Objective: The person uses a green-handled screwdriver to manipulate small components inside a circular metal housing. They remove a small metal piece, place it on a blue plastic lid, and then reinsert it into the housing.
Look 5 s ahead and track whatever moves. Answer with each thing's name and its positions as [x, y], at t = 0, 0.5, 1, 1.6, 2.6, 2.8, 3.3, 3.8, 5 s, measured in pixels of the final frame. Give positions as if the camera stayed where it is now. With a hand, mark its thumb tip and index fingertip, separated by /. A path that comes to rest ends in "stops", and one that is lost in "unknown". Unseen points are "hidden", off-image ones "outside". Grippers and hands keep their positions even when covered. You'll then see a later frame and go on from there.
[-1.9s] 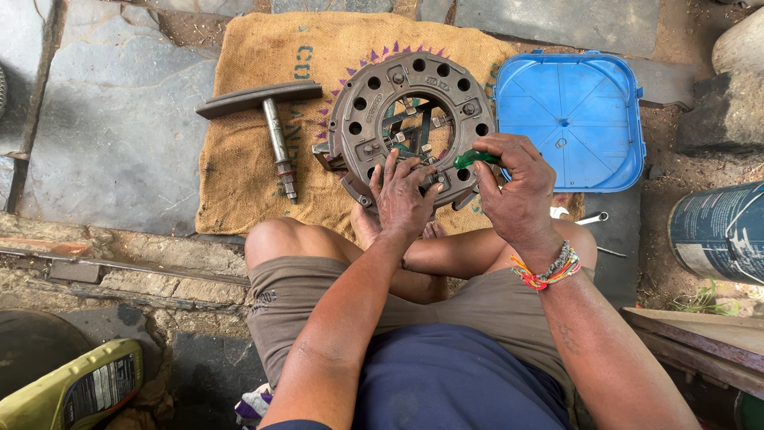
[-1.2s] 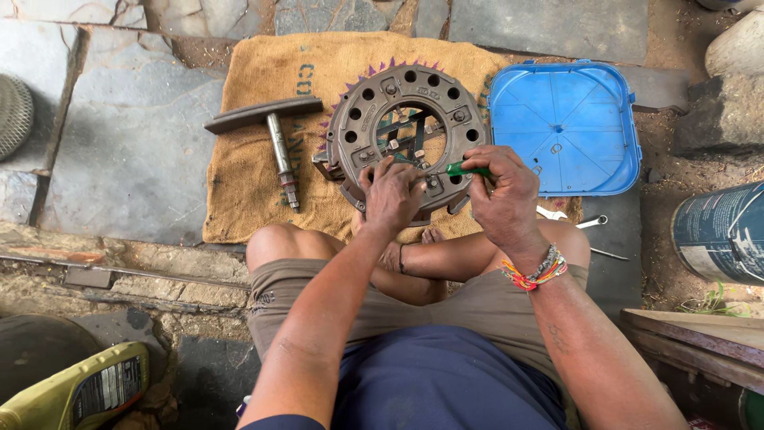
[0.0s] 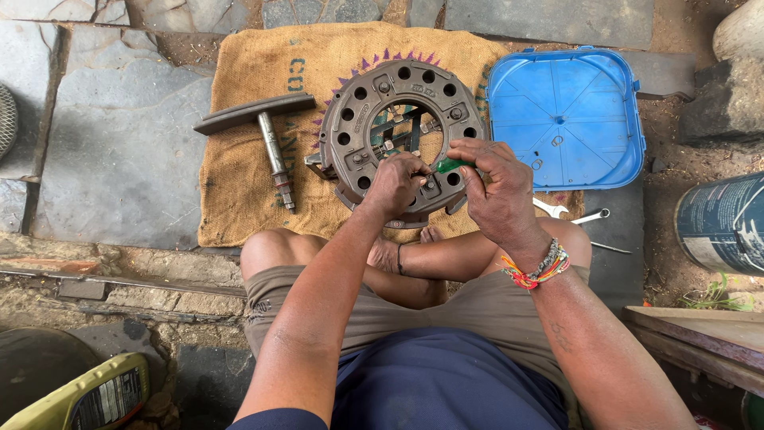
green-handled screwdriver: [449, 165] [481, 175] [482, 188] [525, 212] [484, 238] [469, 254] [472, 266] stops
small metal screw: [425, 180] [426, 179] [424, 181] [396, 194] [405, 212] [428, 225] [432, 238] stops
left hand: [424, 182]/[425, 173] [423, 182]/[429, 173] [416, 179]/[424, 175] [394, 199]/[399, 192] [396, 227]/[403, 214] [411, 243]/[419, 227] [418, 255]/[421, 240] stops
right hand: [462, 168]/[452, 154] [507, 177]/[508, 160] [499, 196]/[501, 179] [566, 213]/[567, 208] [457, 231]/[462, 223] [438, 245]/[441, 235] [440, 260]/[440, 246] stops

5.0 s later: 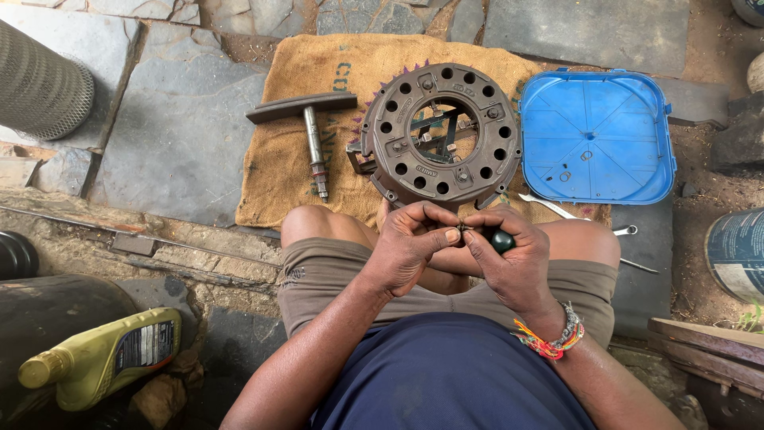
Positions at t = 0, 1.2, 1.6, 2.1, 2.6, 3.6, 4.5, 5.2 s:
green-handled screwdriver: [499, 239] [504, 233] [613, 190] [607, 205] [592, 194] [578, 213] [640, 245] [657, 199]
small metal screw: [461, 227] [464, 225] hidden hidden hidden [559, 182] stops
small wire ring clip: [586, 155] [586, 155] [586, 155] [586, 155] [586, 155] [572, 194] stops
left hand: [452, 233]/[452, 222] [460, 226]/[458, 205] [473, 226]/[466, 164] [463, 228]/[464, 166] [460, 232]/[459, 173] [459, 234]/[459, 178] [459, 236]/[460, 178] [465, 229]/[468, 171]
right hand: [466, 233]/[467, 222] [474, 227]/[472, 220] [629, 144]/[626, 144] [593, 199]/[595, 202] [589, 191]/[589, 192] [569, 210]/[570, 211] [650, 225]/[656, 233] [681, 205]/[700, 198]

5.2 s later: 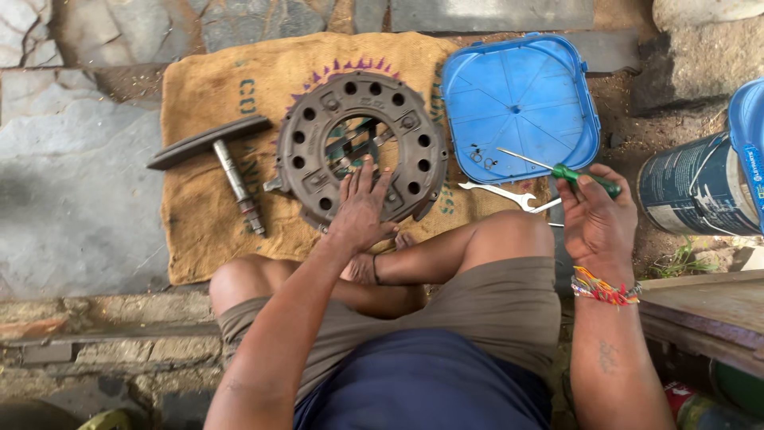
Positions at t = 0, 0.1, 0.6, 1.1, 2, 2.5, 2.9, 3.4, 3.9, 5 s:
green-handled screwdriver: [563, 173] [549, 167] [438, 165] [362, 161] [352, 154] [345, 162] [342, 158] [353, 155] [389, 144] hidden
left hand: [394, 227]/[386, 167] [389, 223]/[374, 172] [355, 184]/[331, 175] [363, 179]/[350, 168] [364, 175]/[350, 164] [362, 171]/[353, 163] [364, 170]/[356, 164] [358, 169]/[352, 162] [358, 171]/[321, 152] [364, 176]/[314, 160]
right hand: [584, 178]/[599, 168] [570, 173]/[589, 161] [451, 165]/[464, 143] [366, 160]/[375, 141] [349, 152]/[358, 140] [355, 110]/[365, 151] [344, 121]/[373, 152] [356, 117]/[355, 140] [388, 146]/[387, 147] [340, 160]/[353, 146]

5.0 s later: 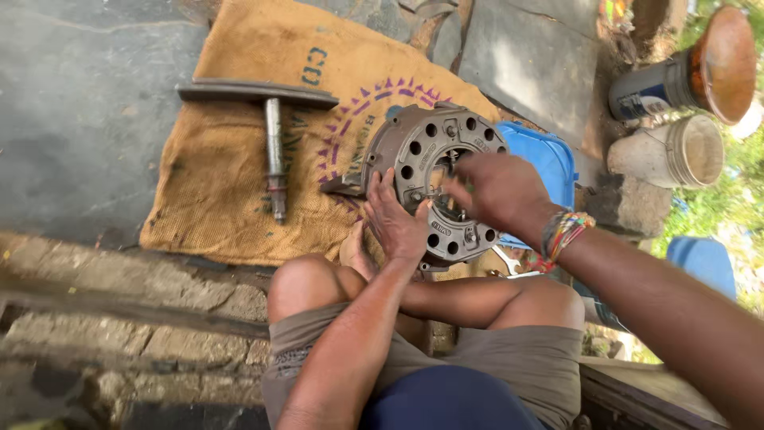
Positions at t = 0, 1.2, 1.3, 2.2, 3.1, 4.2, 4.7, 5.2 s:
left hand: [428, 205]/[388, 170] [505, 151]/[499, 143] [497, 155]/[489, 146] [479, 168]/[482, 155] [433, 190]/[438, 179] [409, 190]/[392, 167] [408, 193]/[402, 173] [407, 194]/[402, 173]
right hand: [451, 186]/[463, 179] [451, 175]/[458, 178] [450, 179]/[459, 181] [463, 165]/[462, 170] [453, 169]/[463, 165] [492, 170]/[512, 149] [482, 180]/[493, 161] [488, 173]/[504, 156]

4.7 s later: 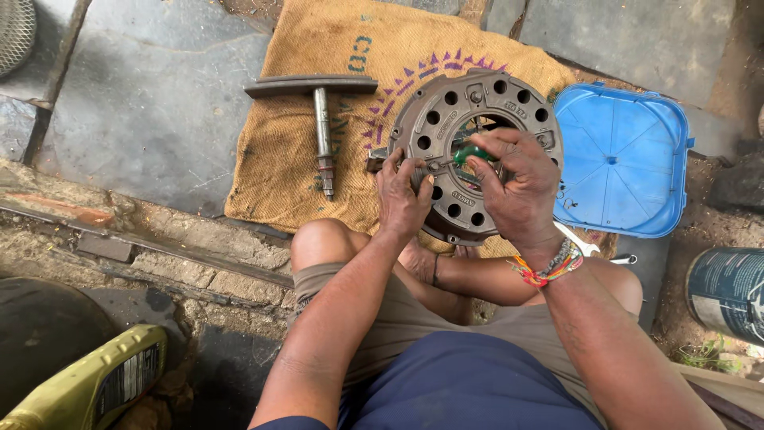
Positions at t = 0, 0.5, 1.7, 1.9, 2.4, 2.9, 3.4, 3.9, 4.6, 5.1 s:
right hand: [470, 160]/[475, 138] [476, 152]/[486, 132] [479, 156]/[476, 136] [477, 148]/[479, 126] [471, 151]/[477, 132] [474, 150]/[477, 130] [475, 153]/[480, 136] [473, 153]/[478, 132] [476, 155]/[476, 131] [486, 150]/[478, 133]

